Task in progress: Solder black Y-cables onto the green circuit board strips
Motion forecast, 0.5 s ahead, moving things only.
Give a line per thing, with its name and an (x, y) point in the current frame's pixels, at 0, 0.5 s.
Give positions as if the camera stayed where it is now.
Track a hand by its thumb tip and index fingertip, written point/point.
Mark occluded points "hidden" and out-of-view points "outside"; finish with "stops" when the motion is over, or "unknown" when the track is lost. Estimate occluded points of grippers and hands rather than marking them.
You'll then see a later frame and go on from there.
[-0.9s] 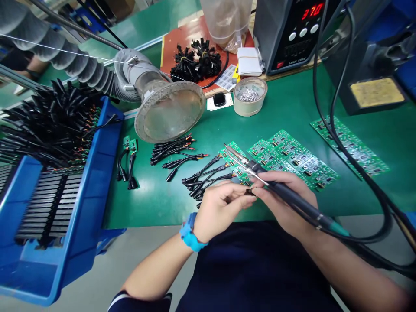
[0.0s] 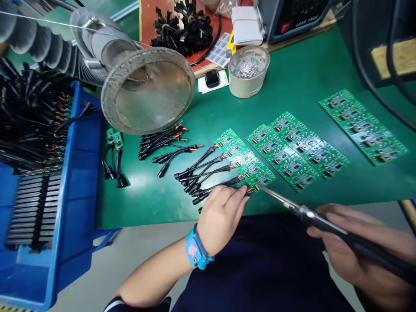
black soldering iron: (344, 237) (329, 240)
right hand: (319, 228)/(320, 220) (302, 229)/(298, 222)

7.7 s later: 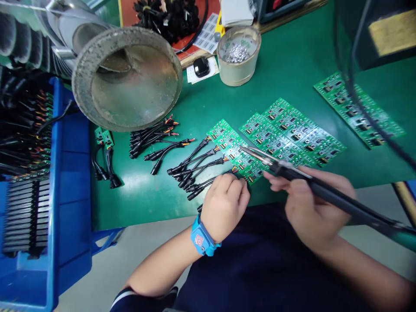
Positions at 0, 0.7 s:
black soldering iron: (322, 190) (339, 241)
right hand: (287, 183)/(296, 168) (306, 226)/(310, 221)

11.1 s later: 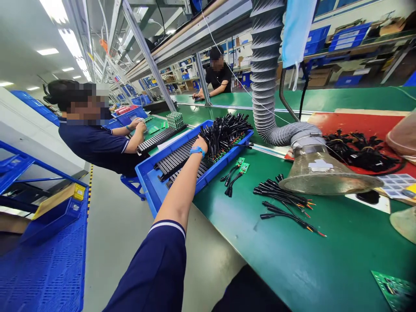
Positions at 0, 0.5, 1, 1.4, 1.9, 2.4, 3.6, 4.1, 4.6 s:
black Y-cable: (285, 213) (285, 213) (282, 215) (283, 205) (320, 270) (346, 290) (362, 307) (370, 309) (328, 264)
green circuit board strip: (395, 292) (395, 292) (395, 292) outside outside outside stops

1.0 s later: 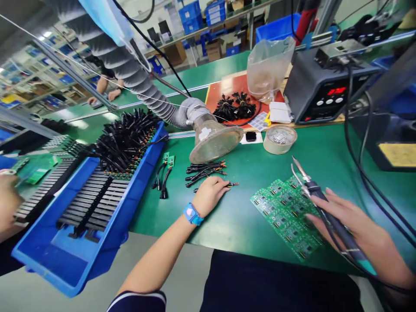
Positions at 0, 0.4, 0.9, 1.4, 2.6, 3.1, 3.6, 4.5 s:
black soldering iron: hidden (299, 217) (321, 227) (345, 220) (315, 227) (313, 219) (317, 225) (346, 267)
black Y-cable: (211, 186) (205, 180) (240, 211) (254, 213) (259, 218) (261, 217) (241, 204) (244, 216)
green circuit board strip: (283, 223) (281, 222) (283, 223) (294, 236) stops
left hand: (231, 187)/(231, 183) (210, 173)/(210, 168) (253, 208)/(256, 203) (272, 214)/(272, 206) (278, 224)/(272, 222) (274, 223)/(272, 219) (256, 206)/(254, 201) (263, 216)/(263, 210)

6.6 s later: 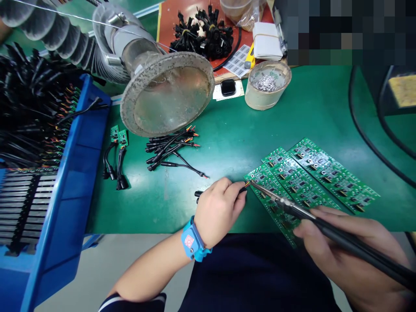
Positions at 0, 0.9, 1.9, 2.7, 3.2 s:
black soldering iron: (335, 234) (340, 229) (338, 225) (340, 222) (335, 224)
right hand: (300, 221)/(305, 225) (307, 216)/(314, 218) (301, 214)/(312, 213) (304, 213)/(310, 214) (293, 211)/(304, 202)

